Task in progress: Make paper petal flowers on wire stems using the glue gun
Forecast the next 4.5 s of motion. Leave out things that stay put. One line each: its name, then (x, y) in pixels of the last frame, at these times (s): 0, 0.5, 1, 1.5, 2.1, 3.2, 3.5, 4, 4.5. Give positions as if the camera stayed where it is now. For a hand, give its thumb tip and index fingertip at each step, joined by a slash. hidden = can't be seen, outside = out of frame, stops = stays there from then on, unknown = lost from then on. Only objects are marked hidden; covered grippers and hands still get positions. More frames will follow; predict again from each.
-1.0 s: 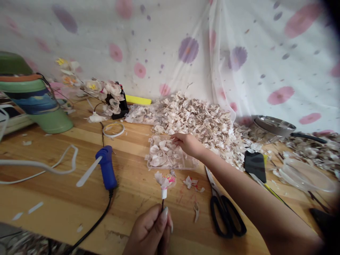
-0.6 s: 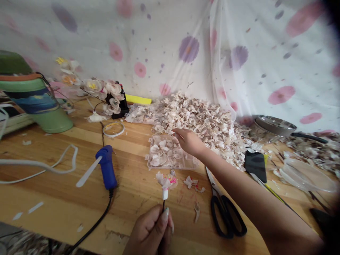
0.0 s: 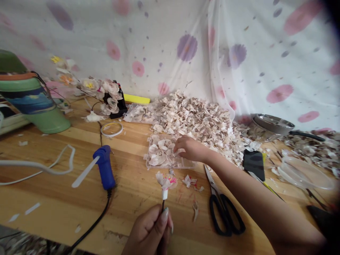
pink paper flower on wire stem: (165, 192) (165, 192) (145, 184) (149, 184) (148, 187) (150, 178) (148, 175) (170, 176) (154, 179)
left hand: (169, 208)/(169, 231) (170, 209)/(170, 229) (153, 202)/(153, 217) (158, 202)/(157, 217) (154, 207)/(156, 223) (190, 204)/(169, 206) (182, 201)/(164, 205) (189, 200)/(175, 210) (174, 199)/(161, 213)
right hand: (179, 154)/(175, 154) (180, 146)/(178, 147) (178, 183)/(171, 187) (189, 169)/(192, 172) (187, 168)/(193, 161) (205, 206)/(204, 188) (215, 194)/(216, 185) (212, 174)/(205, 170) (200, 217)/(184, 192)

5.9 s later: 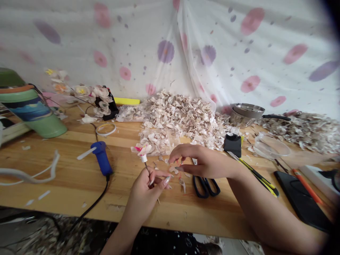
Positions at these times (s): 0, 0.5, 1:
pink paper flower on wire stem: (144, 158) (124, 165) (117, 159)
left hand: (167, 176)/(152, 182) (160, 178)/(143, 189) (146, 173)/(133, 181)
right hand: (180, 168)/(170, 165) (174, 158)/(178, 162) (169, 168)/(163, 168)

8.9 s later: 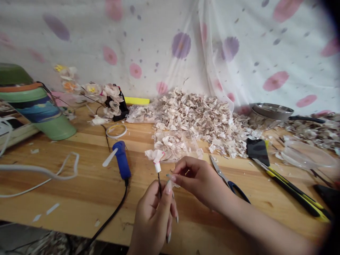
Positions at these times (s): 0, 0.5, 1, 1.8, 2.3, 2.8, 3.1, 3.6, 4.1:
pink paper flower on wire stem: (157, 166) (160, 169) (160, 170) (165, 173) (175, 178) (178, 179) (179, 180) (176, 180) (168, 179)
small pale paper petal: (171, 176) (175, 194) (190, 180) (189, 176) (179, 166) (181, 167) (182, 167) hidden hidden
left hand: (172, 183)/(172, 197) (172, 190)/(170, 212) (173, 189)/(171, 213) (174, 189)/(180, 209) (192, 194)/(191, 219) (194, 198)/(193, 224) (196, 198)/(195, 223) (189, 202)/(190, 229) (179, 201)/(184, 227)
right hand: (169, 178)/(174, 178) (183, 194)/(175, 190) (185, 182)/(184, 185) (187, 170)/(190, 172) (183, 164)/(185, 169) (189, 161)/(187, 169) (189, 161)/(187, 166) (195, 159)/(191, 159) (185, 182)/(172, 180)

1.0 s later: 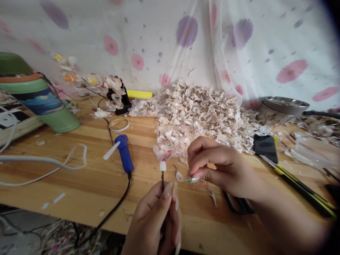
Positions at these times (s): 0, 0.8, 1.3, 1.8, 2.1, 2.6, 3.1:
pink paper flower on wire stem: (163, 164) (168, 167) (178, 173) (181, 174) (183, 175) (179, 175) (172, 174)
small pale paper petal: (195, 176) (195, 172) (183, 161) (186, 162) (187, 162) hidden hidden
left hand: (176, 184)/(174, 208) (178, 185)/(183, 204) (196, 191)/(194, 215) (199, 194)/(196, 220) (201, 195)/(198, 219) (194, 199)/(193, 225) (182, 198)/(187, 223)
right hand: (189, 178)/(188, 181) (193, 165)/(196, 168) (188, 159)/(189, 165) (194, 156)/(191, 164) (194, 156)/(192, 161) (201, 154)/(197, 154) (190, 178)/(176, 176)

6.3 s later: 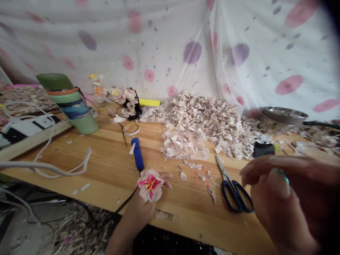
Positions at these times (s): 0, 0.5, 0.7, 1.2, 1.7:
pink paper flower on wire stem: (150, 187) (159, 186) (161, 186) (163, 180) (164, 172)
left hand: (161, 183)/(170, 180) (164, 186)/(174, 181) (162, 188)/(173, 182) (165, 185)/(171, 193) (174, 188)/(182, 204)

